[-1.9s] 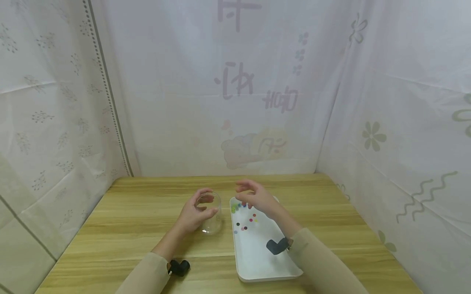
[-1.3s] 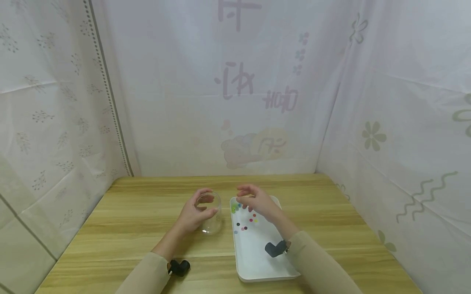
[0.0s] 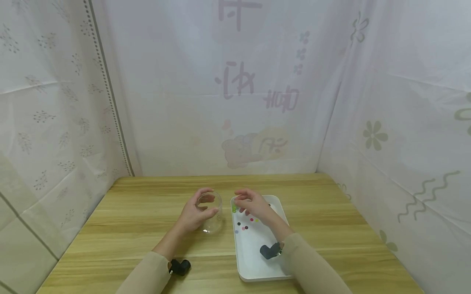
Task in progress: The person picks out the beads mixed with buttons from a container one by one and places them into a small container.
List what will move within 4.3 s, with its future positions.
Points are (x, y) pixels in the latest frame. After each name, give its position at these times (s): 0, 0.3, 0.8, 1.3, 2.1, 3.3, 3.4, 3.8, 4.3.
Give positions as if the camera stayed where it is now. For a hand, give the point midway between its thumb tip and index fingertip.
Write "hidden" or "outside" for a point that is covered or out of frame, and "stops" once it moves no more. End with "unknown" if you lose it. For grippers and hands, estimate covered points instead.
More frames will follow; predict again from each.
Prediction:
right hand: (243, 198) (242, 198) (246, 199) (247, 202) (246, 208) (244, 216) (243, 217) (243, 219) (243, 222)

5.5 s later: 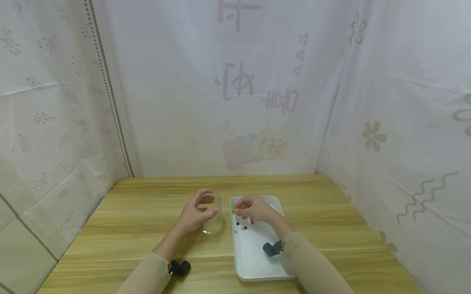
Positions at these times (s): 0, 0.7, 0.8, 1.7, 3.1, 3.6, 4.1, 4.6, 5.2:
yellow-green bead: (237, 211) (238, 201) (238, 200) (240, 192) (229, 184) (222, 189) (215, 191) (211, 193) hidden
right hand: (244, 212) (245, 204) (245, 203) (248, 195) (238, 187) (230, 190) (223, 192) (219, 195) (219, 192)

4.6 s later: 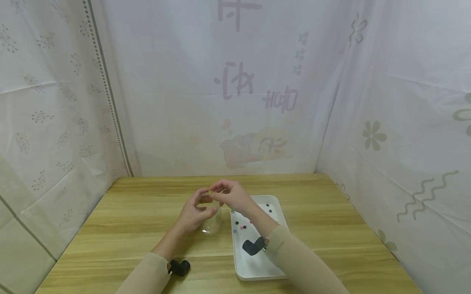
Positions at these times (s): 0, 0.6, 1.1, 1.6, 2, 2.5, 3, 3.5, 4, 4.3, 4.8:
right hand: (218, 194) (218, 191) (229, 187) (242, 186) (248, 188) (251, 191) (248, 196) (243, 203) (242, 209) (243, 212) (242, 214)

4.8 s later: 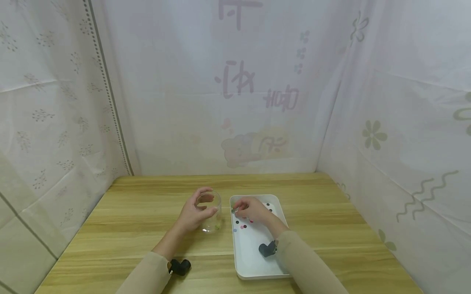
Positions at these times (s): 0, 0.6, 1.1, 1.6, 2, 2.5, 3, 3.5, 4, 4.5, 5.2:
pale translucent bead: (233, 211) (233, 212) (234, 211) (237, 208) (239, 201) (242, 194) (242, 189) (239, 186) (233, 183) (226, 182) (212, 190)
right hand: (243, 213) (242, 214) (242, 213) (246, 210) (247, 205) (249, 197) (250, 192) (247, 188) (241, 185) (234, 185) (220, 192)

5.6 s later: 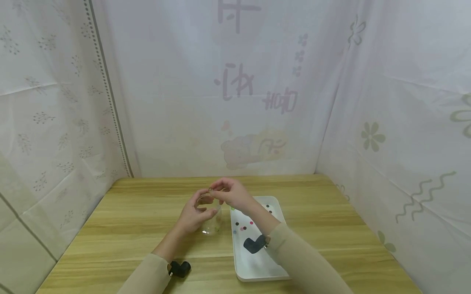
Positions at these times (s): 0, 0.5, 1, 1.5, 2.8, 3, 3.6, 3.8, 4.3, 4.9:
right hand: (218, 193) (216, 192) (223, 184) (237, 182) (250, 196) (247, 198) (241, 208) (241, 209) (242, 212) (242, 216)

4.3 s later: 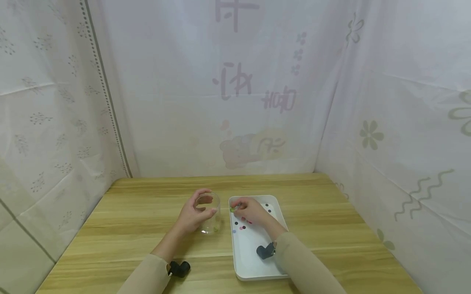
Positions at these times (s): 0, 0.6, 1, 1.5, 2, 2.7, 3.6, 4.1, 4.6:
light green bead: (233, 209) (232, 211) (232, 211) (233, 210) (236, 204) (241, 193) (244, 187) (239, 183) (233, 181)
right hand: (241, 211) (241, 215) (241, 215) (241, 213) (243, 205) (249, 195) (252, 188) (247, 185) (241, 184)

